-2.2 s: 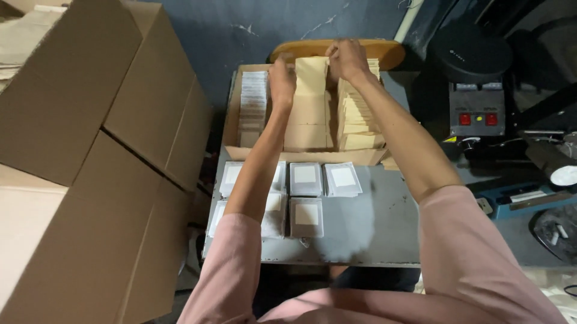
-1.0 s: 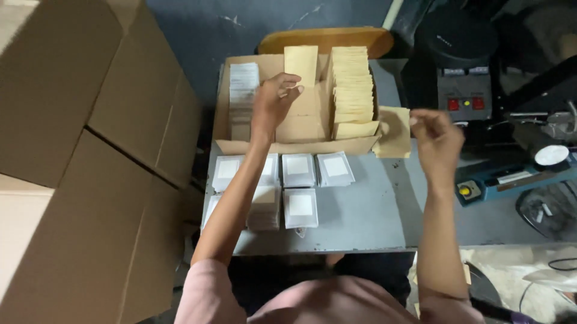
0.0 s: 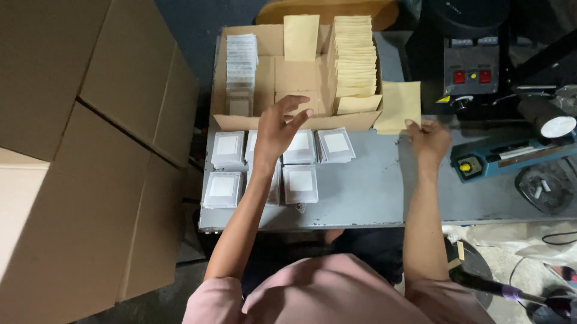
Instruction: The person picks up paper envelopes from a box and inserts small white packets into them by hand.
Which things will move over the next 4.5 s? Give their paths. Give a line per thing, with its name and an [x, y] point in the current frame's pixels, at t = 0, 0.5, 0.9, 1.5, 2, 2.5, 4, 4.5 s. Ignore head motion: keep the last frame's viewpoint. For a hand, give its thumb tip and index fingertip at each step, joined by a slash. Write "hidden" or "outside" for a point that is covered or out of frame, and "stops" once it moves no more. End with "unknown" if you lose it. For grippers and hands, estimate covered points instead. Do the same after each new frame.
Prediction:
tan paper envelope: [399, 105] [406, 85] [337, 100] [316, 97] [328, 98] [331, 93] [334, 96] [333, 102]
left hand: [313, 111]/[308, 99] [321, 109]/[315, 96] [308, 100]/[301, 95] [297, 102]/[294, 100] [303, 106]/[300, 104] [312, 104]/[308, 104] [316, 103]/[311, 104] [303, 102]/[305, 102]
right hand: [409, 123]/[418, 125] [424, 106]/[425, 106] [362, 103]/[367, 89] [341, 94]/[351, 65] [350, 96]/[361, 86] [348, 93]/[358, 95] [359, 91]/[354, 96] [364, 99]/[357, 106]

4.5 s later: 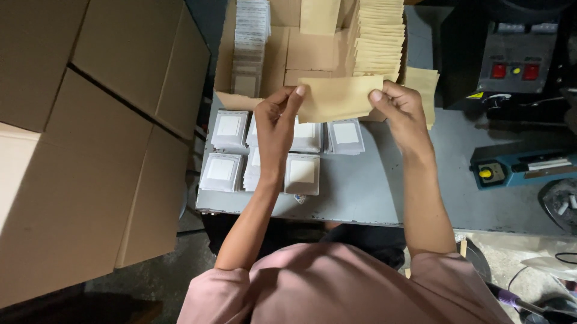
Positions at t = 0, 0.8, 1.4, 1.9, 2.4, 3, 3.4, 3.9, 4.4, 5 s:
tan paper envelope: [339, 98] [351, 71] [307, 93] [314, 104] [307, 112] [312, 116] [317, 97] [280, 107] [272, 109] [274, 106]
left hand: [305, 95]/[308, 94] [312, 85]/[284, 66] [325, 103]/[276, 62] [281, 90]/[274, 106] [271, 85]/[273, 100] [283, 88]/[279, 104] [282, 97]/[261, 66] [286, 98]/[248, 81] [274, 99]/[243, 85] [266, 95]/[240, 85]
right hand: [378, 93]/[368, 101] [365, 98]/[363, 75] [318, 129]/[318, 109] [333, 112]/[343, 134] [336, 121]/[339, 140] [332, 134]/[346, 145] [330, 126]/[329, 110] [316, 134]/[318, 116] [338, 143]/[362, 132] [355, 134]/[369, 127]

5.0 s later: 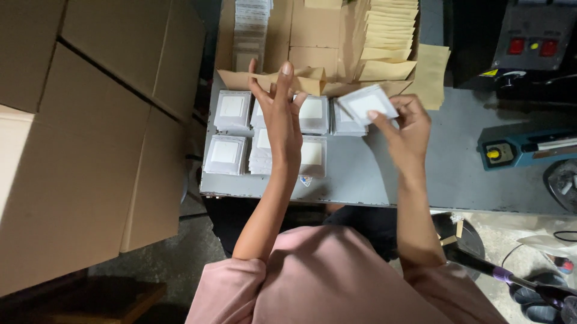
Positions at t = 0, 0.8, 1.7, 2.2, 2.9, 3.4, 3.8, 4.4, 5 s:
tan paper envelope: [290, 81] [300, 72] [316, 76] [316, 76] [352, 79] [336, 69] [353, 91] [359, 91] [350, 21]
small white packet: [367, 105] [365, 68] [368, 71] hidden hidden hidden hidden hidden hidden
left hand: [286, 68]/[252, 59] [300, 55]/[261, 61] [327, 64]/[281, 59] [316, 61]/[287, 60] [342, 73]/[334, 64] [317, 67]/[318, 63] [341, 76]/[330, 65] [346, 74]/[344, 72] outside
right hand: [370, 113]/[386, 105] [355, 74]/[367, 71] [360, 78]/[371, 60] [362, 90]/[377, 64] [365, 82]/[368, 77] [349, 97]/[344, 87] [370, 79]/[373, 72] [384, 70]/[389, 56] outside

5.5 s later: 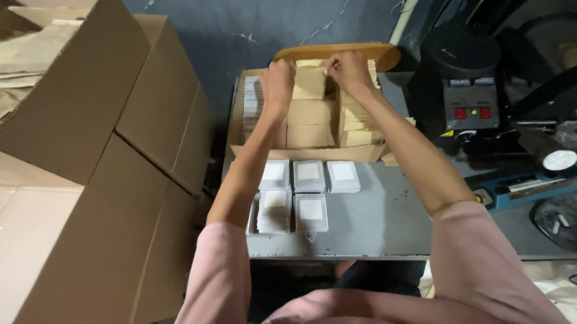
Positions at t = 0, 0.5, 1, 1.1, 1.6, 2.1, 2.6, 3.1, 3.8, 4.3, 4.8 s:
tan paper envelope: [309, 83] [314, 82] [314, 75] [314, 77] [315, 77] [321, 77] stops
tan paper envelope: [409, 123] [409, 123] [409, 123] [409, 123] [409, 123] [409, 123] [409, 123] [407, 126] [363, 119] [344, 112] [357, 102]
left hand: [281, 75]/[287, 78] [289, 75]/[295, 76] [290, 74]/[292, 58] [288, 74]/[291, 58] [296, 75]/[294, 57] [319, 107]/[310, 96] [324, 123]/[318, 113] [324, 121]/[322, 114] [326, 127]/[318, 130] [321, 137]/[302, 116] [329, 135]/[314, 122]
right hand: [325, 70]/[324, 71] [330, 67]/[325, 72] [331, 66]/[329, 62] [338, 66]/[328, 65] [329, 60]/[332, 53] [419, 95]/[419, 93] [408, 153]/[417, 155] [413, 144]/[422, 141] [365, 131]/[368, 111] [361, 126]/[360, 137] [365, 126]/[378, 111]

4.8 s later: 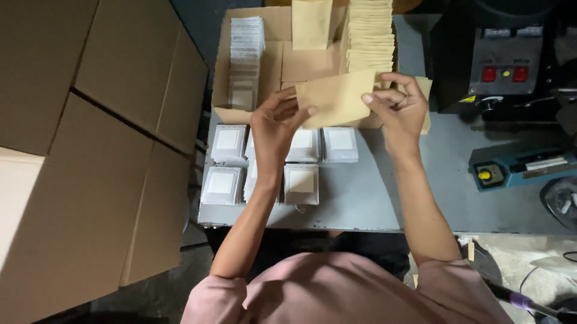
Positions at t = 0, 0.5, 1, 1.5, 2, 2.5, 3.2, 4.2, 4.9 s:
tan paper envelope: [335, 99] [329, 95] [329, 107] [329, 110] [329, 110] [332, 108] [331, 109] [318, 133] [324, 117]
left hand: [318, 110]/[301, 93] [312, 116]/[303, 101] [308, 118]/[299, 105] [302, 112]/[300, 109] [304, 112]/[301, 109] [300, 109]/[301, 106] [301, 107]/[305, 106] [293, 115]/[299, 114] [302, 118]/[264, 90]
right hand: [366, 95]/[384, 76] [355, 101]/[374, 79] [357, 103]/[370, 85] [353, 105]/[370, 96] [351, 107]/[365, 97] [354, 104]/[358, 99] [359, 105]/[358, 101] [359, 115]/[351, 114] [357, 114]/[352, 100]

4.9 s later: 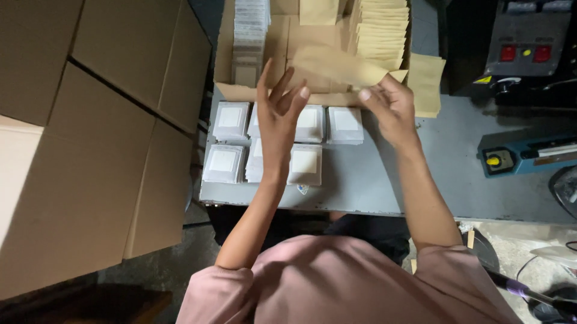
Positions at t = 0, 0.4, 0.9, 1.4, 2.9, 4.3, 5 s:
tan paper envelope: [339, 66] [303, 85] [279, 81] [274, 84] [286, 78] [323, 86] [324, 100]
small white packet: [345, 123] [345, 123] [345, 123] [345, 123] [350, 86] hidden hidden
left hand: [309, 89]/[269, 60] [319, 86]/[265, 49] [291, 78]/[246, 58] [282, 78]/[242, 62] [290, 70]/[258, 70] [308, 75]/[316, 80] [305, 78]/[304, 71]
right hand: [366, 90]/[362, 75] [322, 123]/[315, 96] [359, 89]/[356, 88] [336, 132]/[357, 127] [347, 87]/[354, 84] [335, 95]/[348, 78] [336, 112]/[344, 90]

